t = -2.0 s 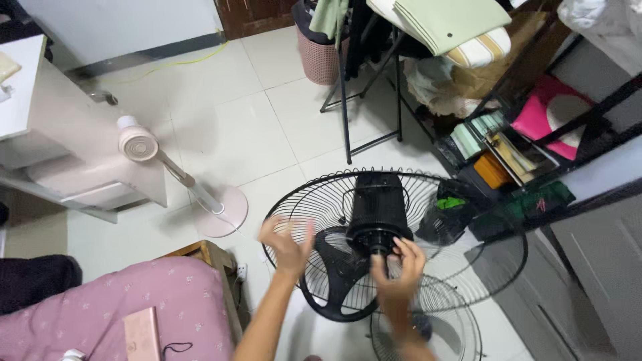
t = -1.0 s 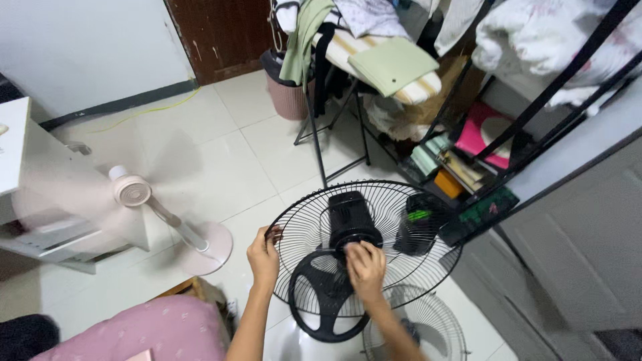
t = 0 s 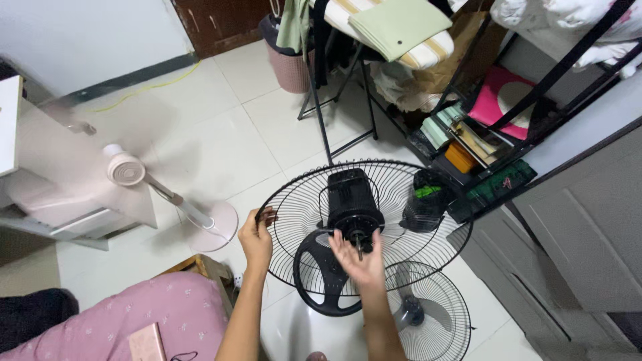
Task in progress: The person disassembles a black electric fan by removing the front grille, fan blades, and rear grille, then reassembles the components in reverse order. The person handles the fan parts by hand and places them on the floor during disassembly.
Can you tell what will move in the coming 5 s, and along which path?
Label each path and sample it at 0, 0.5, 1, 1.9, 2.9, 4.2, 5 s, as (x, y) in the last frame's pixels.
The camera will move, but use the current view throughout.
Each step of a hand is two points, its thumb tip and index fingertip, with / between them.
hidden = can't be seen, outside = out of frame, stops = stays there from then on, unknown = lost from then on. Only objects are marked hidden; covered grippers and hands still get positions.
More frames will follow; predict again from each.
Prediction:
left hand: (262, 216)/(269, 208) (262, 215)/(270, 208) (263, 218)/(270, 212) (264, 220)/(270, 214) (262, 231)/(268, 220) stops
right hand: (377, 234)/(345, 241) (346, 245)/(370, 233) (369, 229)/(356, 234) (371, 229)/(366, 241) (362, 223)/(368, 227) (353, 226)/(361, 228) (374, 229)/(366, 234)

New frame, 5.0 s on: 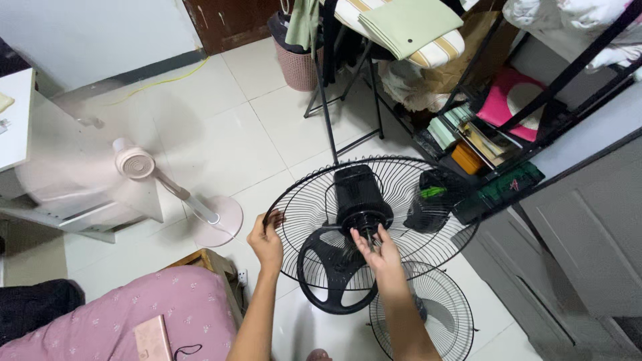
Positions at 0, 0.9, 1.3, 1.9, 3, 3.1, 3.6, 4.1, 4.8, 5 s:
right hand: (381, 226)/(373, 230) (354, 229)/(374, 216) (401, 243)/(365, 239) (366, 214)/(379, 223) (447, 233)/(422, 226) (424, 235)/(399, 231) (401, 243)/(381, 243) (431, 255)/(406, 246) (399, 230)/(369, 234) (433, 237)/(414, 229)

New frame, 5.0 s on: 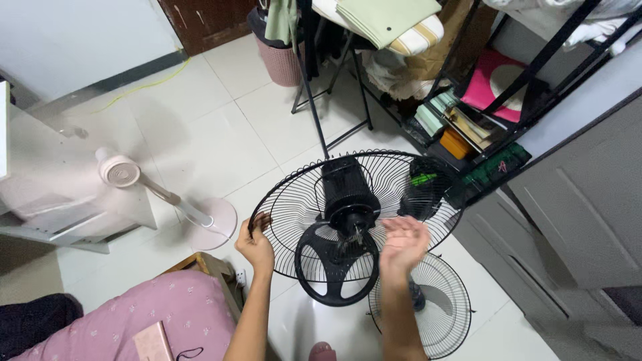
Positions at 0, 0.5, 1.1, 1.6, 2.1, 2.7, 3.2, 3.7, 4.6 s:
black wire rear fan grille: (355, 215) (358, 214) (358, 223) (406, 269) (420, 310) (370, 260) (393, 272) (408, 284) (410, 289)
black plastic grille lock nut: (355, 222) (359, 224) (397, 266) (456, 312) (468, 347) (431, 310) (416, 293) (416, 293) hidden
left hand: (256, 221)/(261, 213) (258, 223)/(263, 216) (255, 230)/(257, 224) (311, 295)/(310, 286) (372, 324)/(370, 315) (335, 278)/(333, 272) (345, 279)/(349, 278) (369, 283)/(368, 283) (346, 281)/(347, 268)
right hand: (422, 224)/(403, 218) (372, 214)/(361, 217) (408, 259)/(409, 252) (468, 301)/(450, 292) (474, 334)/(468, 335) (436, 296)/(430, 294) (452, 303)/(442, 303) (465, 308)/(453, 302) (421, 263)/(404, 256)

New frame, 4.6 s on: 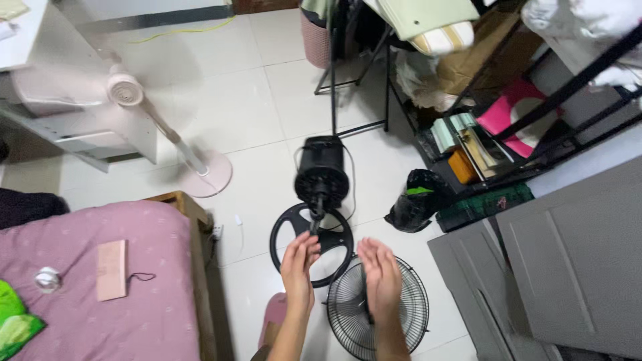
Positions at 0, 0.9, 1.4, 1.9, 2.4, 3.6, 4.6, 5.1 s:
left hand: (299, 246)/(305, 235) (313, 164)/(307, 168) (314, 168)/(315, 163) (313, 159)/(306, 171) (299, 174)/(299, 181) (284, 187)/(300, 196) outside outside
right hand: (383, 251)/(369, 241) (318, 157)/(345, 160) (319, 163)/(348, 165) (350, 176)/(349, 173) (345, 181)/(350, 179) (356, 202)/(327, 208) outside outside

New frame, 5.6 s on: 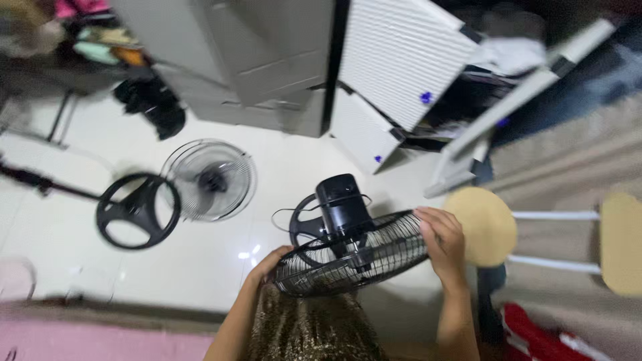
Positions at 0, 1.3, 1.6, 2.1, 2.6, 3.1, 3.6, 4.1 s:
black pedestal fan with full cage: (349, 246) (314, 161) (303, 148) (274, 159) (275, 175) (262, 177) (277, 184) (282, 178)
left hand: (294, 245)/(302, 249) (226, 189)/(249, 187) (213, 187)/(234, 180) (193, 218)/(207, 208) (191, 238)/(196, 226) (208, 216)/(196, 206) (229, 234)/(205, 232) (263, 229)/(212, 225)
right hand: (421, 222)/(416, 212) (388, 114)/(379, 116) (371, 91)/(362, 92) (336, 102)/(328, 104) (331, 104)/(321, 101) (279, 160)/(277, 145) (235, 205)/(220, 191) (216, 227)/(209, 214)

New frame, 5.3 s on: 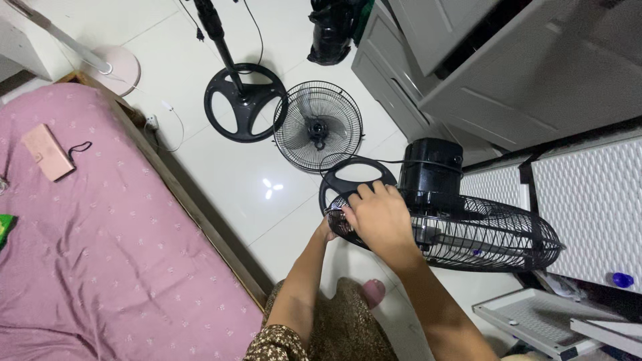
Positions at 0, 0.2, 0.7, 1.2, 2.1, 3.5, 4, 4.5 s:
black pedestal fan with full cage: (433, 223) (433, 219) (431, 228) (435, 227) (432, 232) (452, 232) (463, 243) (462, 240)
left hand: (348, 203)/(358, 204) (348, 200)/(360, 199) (344, 206)/(357, 207) (315, 233)/(322, 224) (357, 259)/(365, 202) (557, 253)/(561, 231) (569, 256)/(567, 238) (573, 256)/(573, 239)
right hand: (344, 209)/(357, 204) (343, 208)/(356, 204) (342, 216)/(355, 214) (292, 224)/(294, 223) (298, 228)/(298, 226) (531, 249)/(515, 241) (515, 232)/(509, 235) (548, 248)/(527, 245)

